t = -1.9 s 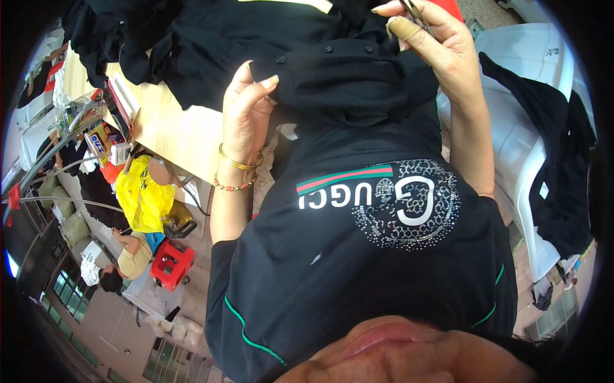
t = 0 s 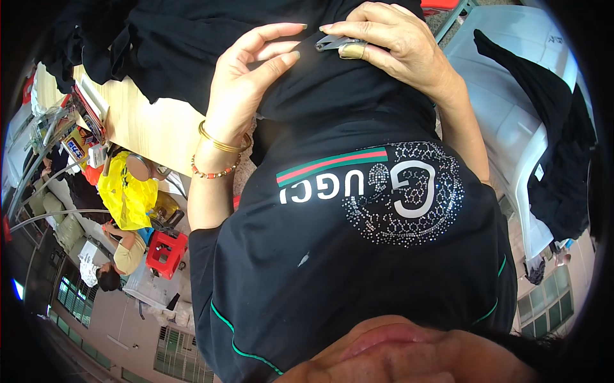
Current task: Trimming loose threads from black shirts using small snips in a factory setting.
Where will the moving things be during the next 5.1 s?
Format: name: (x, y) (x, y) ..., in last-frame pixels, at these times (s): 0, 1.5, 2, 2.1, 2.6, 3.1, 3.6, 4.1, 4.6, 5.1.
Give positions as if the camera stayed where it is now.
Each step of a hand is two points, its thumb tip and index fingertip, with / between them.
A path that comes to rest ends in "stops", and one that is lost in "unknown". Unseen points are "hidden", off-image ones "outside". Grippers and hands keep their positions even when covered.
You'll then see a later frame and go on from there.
small metal thread snips: (340, 43) (336, 44) (332, 47) (339, 44) (441, 43) (565, 118) hidden (527, 58) (468, 26) (445, 19)
black button-up shirt: (297, 62) (298, 65) (294, 66) (299, 62) (276, 41) (360, 66) (409, 70) (388, 52) (347, 30) (353, 30)
left hand: (295, 56)/(298, 25) (308, 42)/(311, 21) (307, 41)/(314, 22) (310, 40)/(317, 21) (394, 20)/outside (459, 52)/(492, 38) (445, 58)/(470, 55) (462, 31)/(464, 15) outside outside
right hand: (348, 52)/(333, 25) (352, 47)/(329, 33) (355, 52)/(334, 35) (354, 47)/(339, 31) (396, 41)/(403, 16) (539, 101)/(539, 63) unknown

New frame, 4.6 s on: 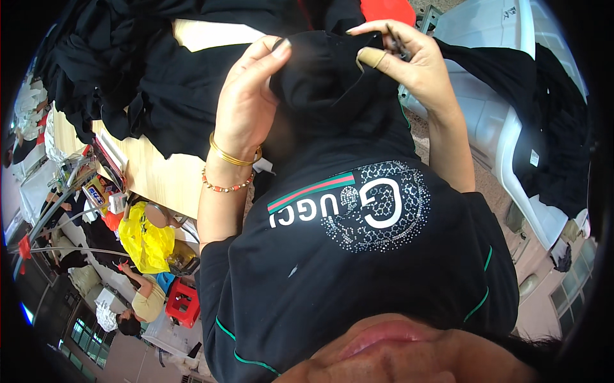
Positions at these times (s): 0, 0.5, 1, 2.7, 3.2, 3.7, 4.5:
small metal thread snips: (397, 45) (365, 51) (357, 57) (367, 60) (409, 17) (398, 48) (360, 46)
black button-up shirt: (297, 86) (300, 82) (299, 90) (307, 113) (201, 37) (176, 23) outside
left hand: (282, 50)/(297, 41) (271, 51)/(284, 41) (267, 52)/(292, 38) (333, 62)/(345, 37) unknown
right hand: (363, 59)/(354, 34) (358, 62)/(349, 25) (356, 72)/(345, 37) (369, 71)/(358, 49) (425, 40)/(425, 21) (399, 55)/(396, 40) (356, 51)/(352, 39)

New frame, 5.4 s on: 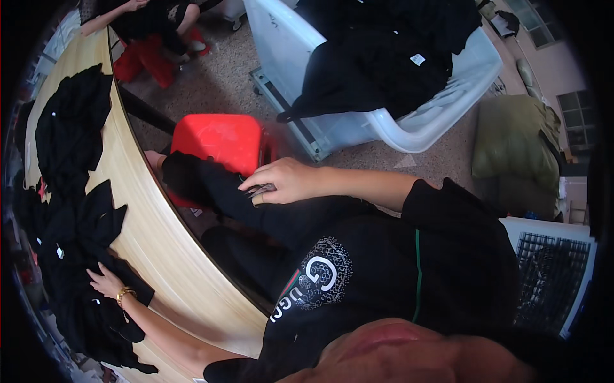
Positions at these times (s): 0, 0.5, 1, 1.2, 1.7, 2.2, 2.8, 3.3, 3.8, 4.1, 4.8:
small metal thread snips: (259, 190) (353, 30) hidden hidden hidden hidden hidden (346, 36) (358, 75) (353, 76) (316, 122)
black button-up shirt: (360, 67) (360, 67) (362, 73) (354, 73) (362, 75) (379, 120) (290, 363) (248, 240) (244, 229) (242, 224) (277, 246)
black button-up shirt: hidden hidden hidden hidden hidden hidden hidden (383, 99) (371, 98) (370, 94) (405, 99)
left hand: (96, 264)/(84, 271) (150, 216)/(126, 208) (166, 214)/(150, 207) (163, 219)/(146, 213) (165, 214)/(149, 209) (165, 212)/(132, 209) (183, 357)/(151, 353) (257, 251)/(225, 226) (257, 250)/(229, 225) (256, 246)/(226, 221) (272, 208)/(246, 163)
right hand: (256, 205)/(243, 192) (340, 40)/(343, 27) (378, 65)/(377, 44) (373, 65)/(380, 43) (380, 61)/(378, 56) (406, 3)/outside outside (350, 71)/(352, 54) (361, 92)/(356, 62) (357, 91)/(359, 78) (419, 30)/(411, 13)

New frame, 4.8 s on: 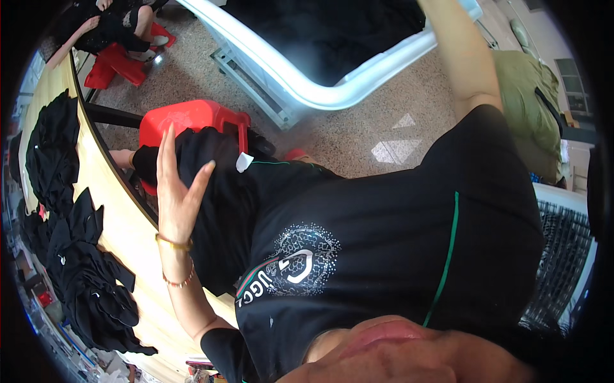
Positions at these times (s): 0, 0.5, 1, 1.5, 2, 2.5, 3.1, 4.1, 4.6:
small metal thread snips: (226, 67) (87, 272) (262, 33) (320, 4) (286, 12) (146, 86) hidden (285, 18) (298, 7)
black button-up shirt: (345, 24) (166, 179) (211, 208) (211, 208) (211, 208) (211, 208) hidden hidden hidden
black button-up shirt: hidden hidden hidden (329, 31) (335, 18) (115, 116) (223, 182) (209, 222) (209, 222)
bunch of black shirts: hidden hidden hidden hidden hidden hidden (341, 27) (317, 38) (323, 37)
left hand: (206, 167)/(168, 129) (105, 285)/(83, 280) (142, 282)/(116, 275) (188, 234)/(157, 219) (173, 229)/(146, 211) (181, 127)/(145, 100) (177, 291)/(165, 282) (161, 337)/(156, 322) (158, 261)/(159, 245)
right hand: outside (130, 266)/(93, 240) (164, 82)/(149, 66) (319, 15)/outside outside (50, 139)/(61, 112) (271, 17)/(271, 5) (291, 40)/(292, 32) (294, 24)/(299, 25)

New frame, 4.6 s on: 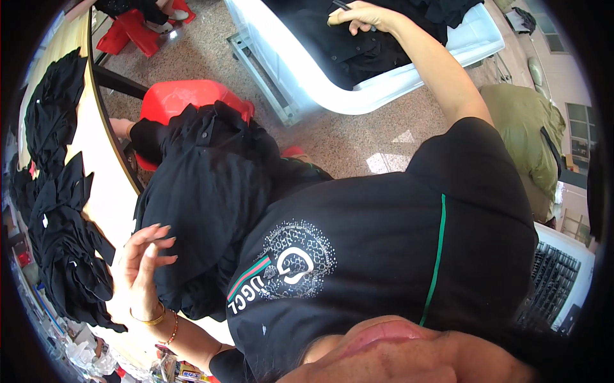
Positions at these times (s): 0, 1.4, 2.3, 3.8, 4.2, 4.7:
bunch of black shirts: (365, 43) (367, 48) (364, 40) outside (353, 358) outside
left hand: (150, 246)/(152, 228) (301, 68)/(305, 53) (307, 62)/(298, 63) (502, 30)/(496, 17) unknown
right hand: (336, 23)/(339, 25) (358, 19)/(361, 19) (332, 29)/(334, 28) unknown

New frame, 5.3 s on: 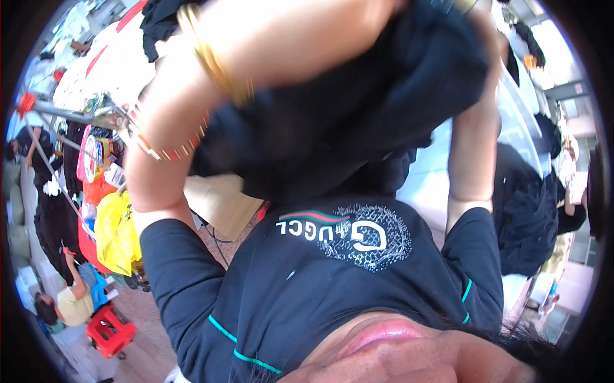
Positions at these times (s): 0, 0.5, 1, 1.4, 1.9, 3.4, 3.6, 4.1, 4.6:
small metal thread snips: hidden (434, 153) (457, 149) (433, 149) (361, 163) (365, 161) (366, 163) (363, 160) (363, 158)
bunch of black shirts: (345, 110) (321, 115) (300, 115) (279, 126) (268, 126) (266, 129) (268, 130) (268, 129) (270, 126)
left hand: (347, 42)/(354, 33) (336, 155)/(353, 147) (325, 146)/(332, 124) (331, 153)/(330, 130) (325, 151)/(332, 137) (329, 157)/(337, 149) stops
right hand: (430, 11)/outside (406, 157)/(415, 131) (437, 135)/(437, 130) (419, 140)/(427, 131) (360, 173)/(360, 147) (365, 173)/(363, 150) (367, 175)/(365, 152) (362, 171)/(361, 149) (361, 167)/(361, 142)

